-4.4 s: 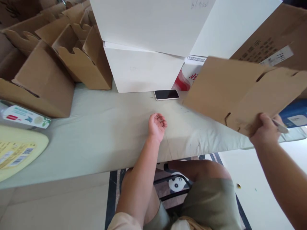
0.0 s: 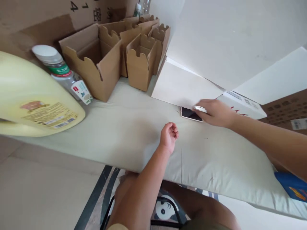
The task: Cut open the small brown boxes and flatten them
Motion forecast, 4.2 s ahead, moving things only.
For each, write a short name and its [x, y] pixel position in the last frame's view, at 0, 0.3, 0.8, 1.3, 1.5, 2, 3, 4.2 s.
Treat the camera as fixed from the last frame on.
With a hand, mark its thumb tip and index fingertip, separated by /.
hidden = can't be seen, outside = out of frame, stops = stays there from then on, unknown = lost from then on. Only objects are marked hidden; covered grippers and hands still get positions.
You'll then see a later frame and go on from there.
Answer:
small brown cardboard box: [141, 62] [141, 62] [147, 87] [198, 143] [196, 141] [183, 140] [180, 135] [230, 156]
white utility knife: hidden [138, 62] [166, 90] [234, 159] [236, 154] [234, 162] [238, 172] [253, 202]
left hand: [173, 124]/[174, 127] [172, 123]/[173, 127] [130, 122]/[129, 123] [184, 131]/[183, 135] [187, 129]/[179, 131] [181, 130]/[177, 126] [186, 139]/[181, 132] [219, 134]/[216, 130]

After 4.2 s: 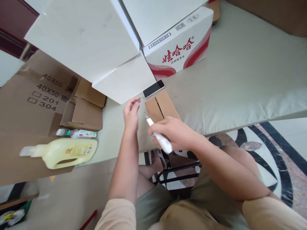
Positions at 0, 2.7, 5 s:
small brown cardboard box: [162, 110] [154, 117] [139, 121]
white utility knife: [161, 139] [182, 101] [182, 101]
left hand: [138, 104]/[139, 102] [136, 117]/[144, 120] unknown
right hand: [157, 138]/[152, 138] [163, 115]/[165, 116] [168, 110]/[171, 104]

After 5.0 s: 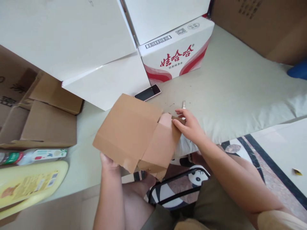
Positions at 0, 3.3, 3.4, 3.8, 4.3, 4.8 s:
small brown cardboard box: [137, 135] hidden hidden hidden hidden [187, 56]
small brown cardboard box: [42, 126] [42, 126] [42, 126] [42, 126] [91, 121] [140, 127]
white utility knife: [184, 109] [167, 116] [139, 118] [35, 127] [92, 103] [179, 121]
right hand: [173, 121]/[173, 113] [163, 129]/[166, 130] unknown

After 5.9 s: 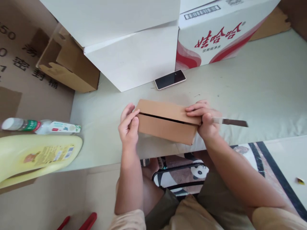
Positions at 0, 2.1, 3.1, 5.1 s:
small brown cardboard box: [168, 121] [159, 109] [155, 110] [156, 106]
white utility knife: [225, 121] [202, 132] [211, 131] hidden
left hand: [138, 118]/[137, 110] [160, 141]/[162, 125] [161, 140]/[162, 127] [131, 129]/[127, 129]
right hand: [203, 113]/[187, 117] [179, 119]/[172, 121] [184, 135]/[178, 124] [169, 125]/[173, 116]

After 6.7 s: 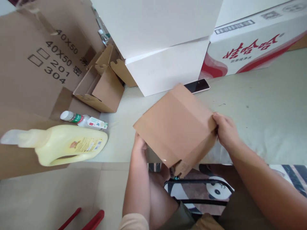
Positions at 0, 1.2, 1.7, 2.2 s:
small brown cardboard box: [177, 130] [197, 116] [211, 112] outside
left hand: [149, 127]/[146, 126] [166, 112]/[168, 112] [171, 115]/[175, 117] [189, 129]/[179, 126]
right hand: [212, 115]/[212, 123] [225, 119]/[215, 112] [232, 133]/[228, 128] outside

